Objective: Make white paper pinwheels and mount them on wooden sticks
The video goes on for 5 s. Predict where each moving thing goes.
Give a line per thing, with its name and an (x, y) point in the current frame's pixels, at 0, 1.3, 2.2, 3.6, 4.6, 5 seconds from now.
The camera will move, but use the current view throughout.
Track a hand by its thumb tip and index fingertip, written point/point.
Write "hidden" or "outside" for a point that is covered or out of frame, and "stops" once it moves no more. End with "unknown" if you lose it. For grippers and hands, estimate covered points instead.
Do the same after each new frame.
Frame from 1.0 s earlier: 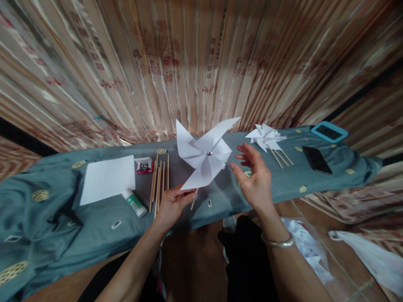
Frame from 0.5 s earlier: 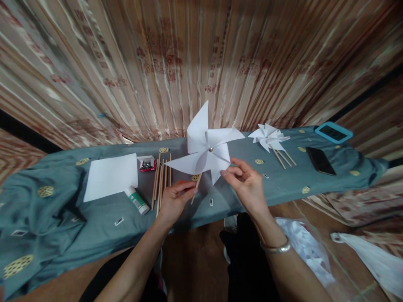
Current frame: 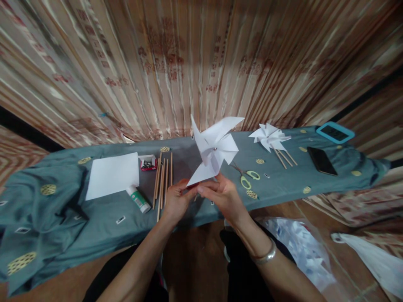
white paper pinwheel on a wooden stick: (215, 149) (259, 125) (267, 138) stops
white square paper sheet: (113, 174) (113, 174) (113, 174) (110, 179) (103, 174) (101, 177)
left hand: (201, 187)/(200, 186) (213, 188)/(214, 181) (222, 198)/(224, 191) (180, 200)/(171, 175) (172, 201)/(164, 175) (173, 201)/(165, 175)
right hand: (197, 187)/(201, 174) (260, 149)/(258, 149) (268, 151)/(270, 156) (118, 197)/(118, 184) (112, 201)/(112, 191) (106, 195)/(117, 194)

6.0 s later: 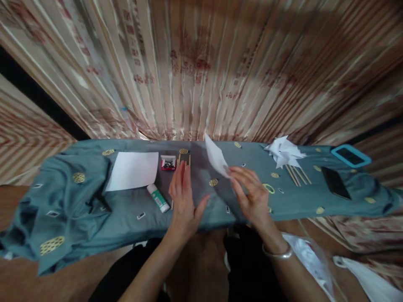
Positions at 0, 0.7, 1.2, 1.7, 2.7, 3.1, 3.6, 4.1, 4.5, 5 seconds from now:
white square paper sheet: (216, 157) (231, 189) (225, 188) (219, 185) (219, 184) (218, 184) (218, 184) (219, 184) (220, 184) (223, 187)
left hand: (209, 194)/(189, 167) (215, 208)/(218, 205) (211, 200)/(212, 205) (224, 216)/(227, 201) (222, 219)/(223, 198) stops
right hand: (234, 181)/(227, 175) (243, 208)/(237, 204) (233, 192)/(231, 189) (229, 185)/(227, 180) (227, 184)/(226, 179) (227, 184)/(226, 179) (227, 185)/(225, 179) (227, 185)/(226, 179) (223, 194)/(228, 179) (244, 194)/(249, 181)

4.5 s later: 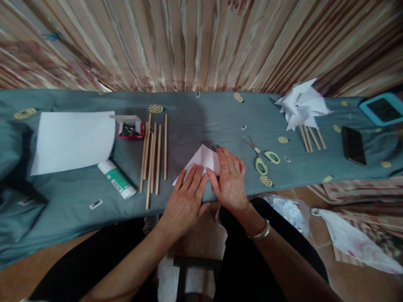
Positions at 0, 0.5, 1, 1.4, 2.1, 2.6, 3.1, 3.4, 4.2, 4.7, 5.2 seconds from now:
white square paper sheet: (203, 160) (206, 162) (206, 162) (205, 166) (206, 165) (221, 157) (216, 160) (216, 165) (214, 167) (210, 166) (211, 164)
left hand: (209, 201)/(208, 176) (208, 200)/(208, 176) (208, 202)/(209, 177) (187, 204)/(188, 184) (186, 194)/(189, 173) (208, 186)/(213, 157) (215, 184)/(219, 185) (212, 186)/(218, 186) (200, 187)/(203, 182) (194, 178)/(195, 166) (213, 191)/(218, 172)
right hand: (210, 169)/(217, 149) (239, 167)/(247, 150) (228, 171)/(236, 153) (237, 169)/(236, 155) (225, 171)/(227, 158) (241, 169)/(239, 169) (230, 190)/(219, 181) (238, 181)/(225, 168) (235, 179)/(230, 171) (228, 166)/(226, 164) (226, 162)/(225, 160)

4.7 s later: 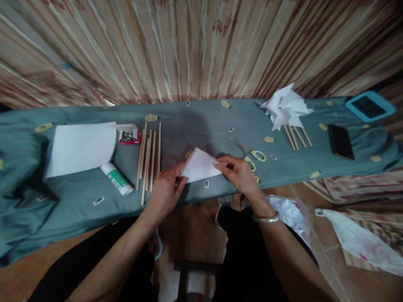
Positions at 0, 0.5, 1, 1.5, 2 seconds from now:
left hand: (185, 177)/(186, 167) (201, 188)/(205, 170) (207, 193)/(207, 172) stops
right hand: (216, 165)/(215, 164) (215, 161)/(214, 160) (214, 160)/(214, 159) (214, 160)/(213, 159) (208, 170)/(216, 153)

